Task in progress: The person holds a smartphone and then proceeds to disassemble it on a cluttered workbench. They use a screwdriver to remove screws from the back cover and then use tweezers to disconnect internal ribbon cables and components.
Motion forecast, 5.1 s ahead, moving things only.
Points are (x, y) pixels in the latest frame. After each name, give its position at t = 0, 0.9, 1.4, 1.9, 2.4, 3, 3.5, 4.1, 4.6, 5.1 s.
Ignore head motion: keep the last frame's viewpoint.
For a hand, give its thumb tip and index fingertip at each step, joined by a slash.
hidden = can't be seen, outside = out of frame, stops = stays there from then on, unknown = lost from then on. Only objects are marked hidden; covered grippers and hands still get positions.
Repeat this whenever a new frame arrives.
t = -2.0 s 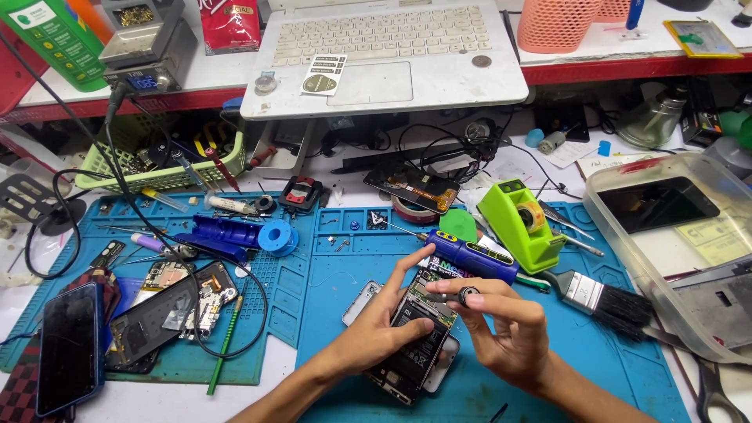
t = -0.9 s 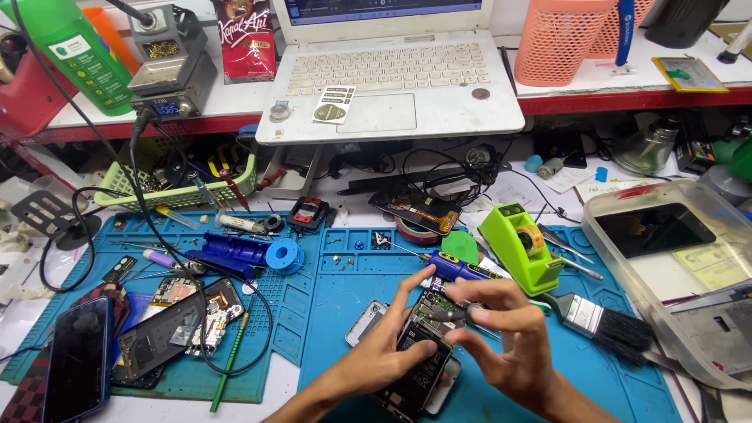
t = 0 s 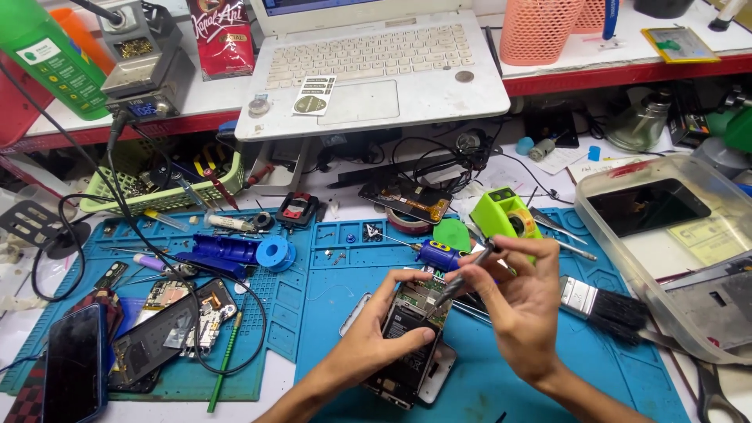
opened smartphone with exposed battery: (409, 341) (402, 328) (406, 330) (403, 331) (404, 331) (402, 329) (398, 323) (389, 315) (396, 323) (395, 323)
gray precision screwdriver: (463, 275) (457, 278) (453, 285) (461, 302) (461, 282) (445, 289) (445, 291) (468, 279) stops
left hand: (433, 332)/(430, 280) (423, 310)/(427, 307) (430, 318)/(431, 321) (431, 324)/(435, 320) (429, 324)/(437, 317) (426, 318)/(423, 313) (423, 311)/(424, 308) (408, 292)/(404, 293) (409, 290)/(408, 294) (410, 289)/(412, 293)
right hand: (470, 274)/(497, 244) (458, 264)/(487, 238) (450, 267)/(470, 240) (453, 319)/(492, 300) (468, 274)/(491, 246) (447, 295)/(467, 260) (451, 293)/(476, 261) (480, 286)/(523, 264) (481, 283)/(527, 271) (478, 287)/(524, 276)

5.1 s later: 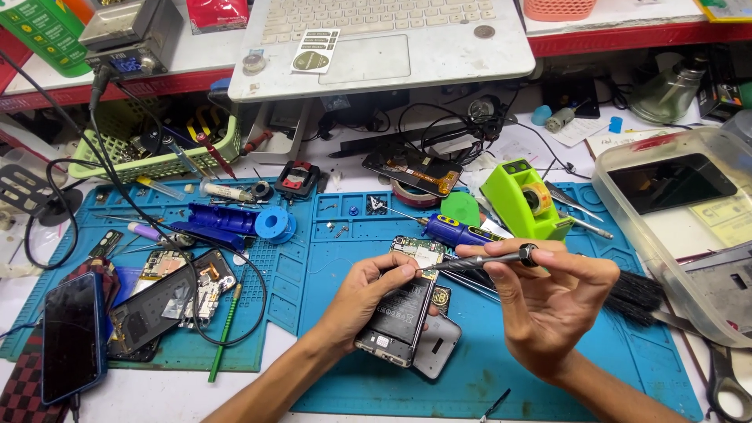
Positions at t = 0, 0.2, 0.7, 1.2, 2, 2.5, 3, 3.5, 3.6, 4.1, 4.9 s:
opened smartphone with exposed battery: (399, 302) (400, 302) (398, 295) (370, 267) (372, 270) (369, 270) (377, 275) (386, 280) (387, 283) (402, 300) (399, 299)
gray precision screwdriver: (478, 261) (477, 261) (478, 269) (431, 318) (417, 322) (415, 345) (446, 344) (470, 299) (470, 297) (483, 260) (493, 263)
left hand: (416, 267)/(417, 272) (416, 267)/(416, 272) (390, 247)/(393, 220) (366, 244)/(346, 221) (353, 244)/(346, 226) (370, 253)/(352, 225) (384, 275)/(361, 224) (394, 279)/(378, 220) (395, 282)/(371, 203) (431, 293)/(430, 284) (420, 281)/(418, 280)
right hand: (492, 269)/(545, 258) (491, 270)/(543, 260) (486, 280)/(539, 277) (450, 331)/(476, 324) (435, 338)/(446, 327) (421, 357)/(442, 362) (449, 349)/(485, 356) (482, 309)/(528, 304) (482, 306)/(529, 307) (489, 252)/(535, 233) (509, 261)/(564, 254)

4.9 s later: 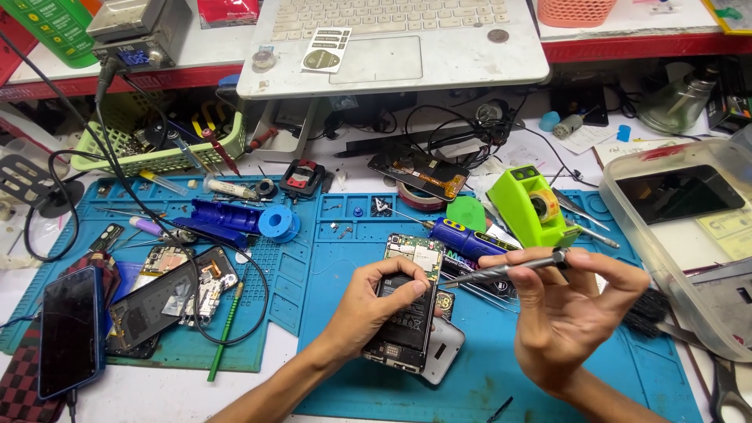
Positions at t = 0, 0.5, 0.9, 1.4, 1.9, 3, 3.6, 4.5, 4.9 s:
opened smartphone with exposed battery: (404, 303) (406, 305) (407, 306) (405, 307) (397, 271) (395, 272) (390, 265) (408, 287) (402, 284)
gray precision screwdriver: (503, 270) (499, 285) (501, 284) (503, 276) (450, 330) (434, 326) (426, 333) (466, 261) (466, 257)
left hand: (426, 286)/(424, 284) (429, 289)/(423, 285) (429, 288)/(426, 284) (426, 286)/(422, 281) (400, 260)/(380, 210) (393, 256)/(379, 227) (389, 250)/(376, 231) (434, 284)/(432, 281) (419, 269)/(414, 267)
right hand: (519, 268)/(576, 264) (511, 290)/(570, 293) (512, 291)/(574, 293) (507, 273)/(573, 280) (453, 345)/(485, 337) (429, 351)/(469, 330) (424, 347)/(446, 341) (482, 262)/(502, 234) (484, 260)/(512, 234)

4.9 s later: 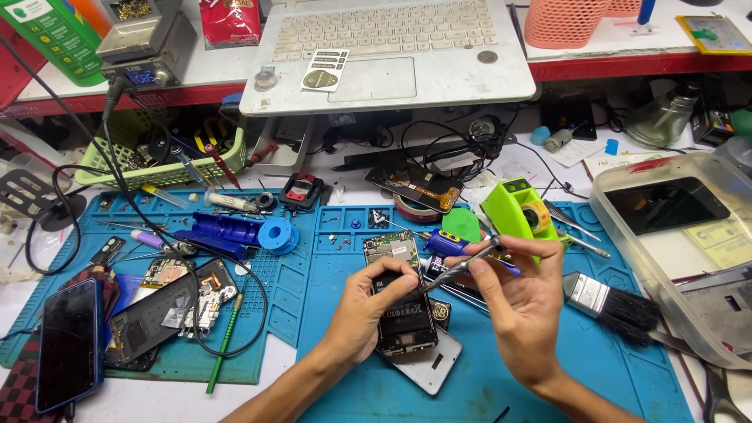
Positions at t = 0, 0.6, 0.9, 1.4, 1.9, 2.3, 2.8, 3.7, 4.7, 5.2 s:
opened smartphone with exposed battery: (398, 294) (404, 301) (404, 302) (403, 300) (382, 277) (382, 277) (379, 274) (328, 236) (352, 244) (311, 220)
gray precision screwdriver: (459, 267) (478, 268) (474, 277) (470, 281) (454, 303) (442, 310) (445, 312) hidden hidden (471, 314)
silver phone back cover: (423, 356) (423, 356) (423, 356) (423, 356) (423, 356) (423, 356) (423, 356) (423, 356) (410, 336) (400, 347)
left hand: (415, 279)/(410, 277) (415, 276)/(416, 283) (413, 274)/(416, 284) (410, 272)/(413, 280) (382, 259)/(367, 219) (382, 258)/(366, 220) (380, 255)/(359, 214) (329, 222)/(311, 198) (346, 219)/(372, 228) (290, 193)/(324, 201)
right hand: (477, 270)/(503, 245) (497, 278)/(541, 263) (484, 291)/(531, 281) (473, 292)/(523, 288) (458, 317)/(473, 306) (432, 329)/(462, 313) (435, 331)/(469, 314) (428, 303)/(420, 283) (411, 324)/(414, 303) (413, 327)/(400, 315)

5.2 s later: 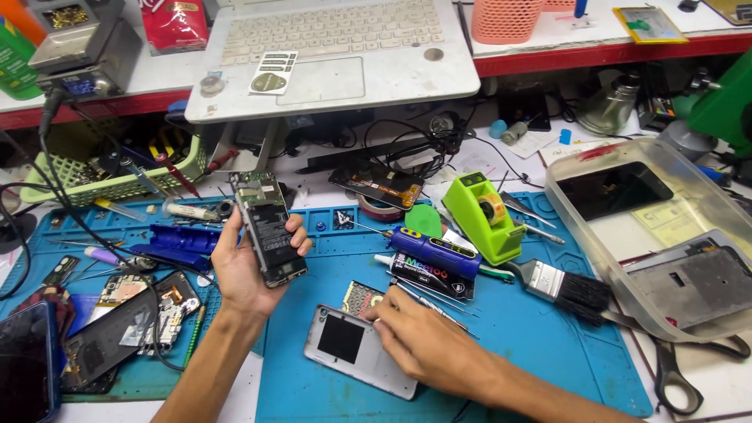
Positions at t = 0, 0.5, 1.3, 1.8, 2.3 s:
opened smartphone with exposed battery: (267, 228) (253, 211) (255, 215) (263, 216) (264, 215)
silver phone back cover: (361, 350) (352, 333) stops
small round blue piece: (321, 226) (321, 226) (296, 225) (292, 246) (305, 225)
left hand: (242, 202)/(278, 208) (245, 214)/(252, 199) (244, 214)/(252, 198) (254, 215)/(260, 200) (253, 214)/(261, 199)
right hand: (374, 328)/(364, 318) (377, 303)/(368, 277) (300, 220)/(294, 219) (295, 249)/(290, 242) (309, 226)/(303, 221)

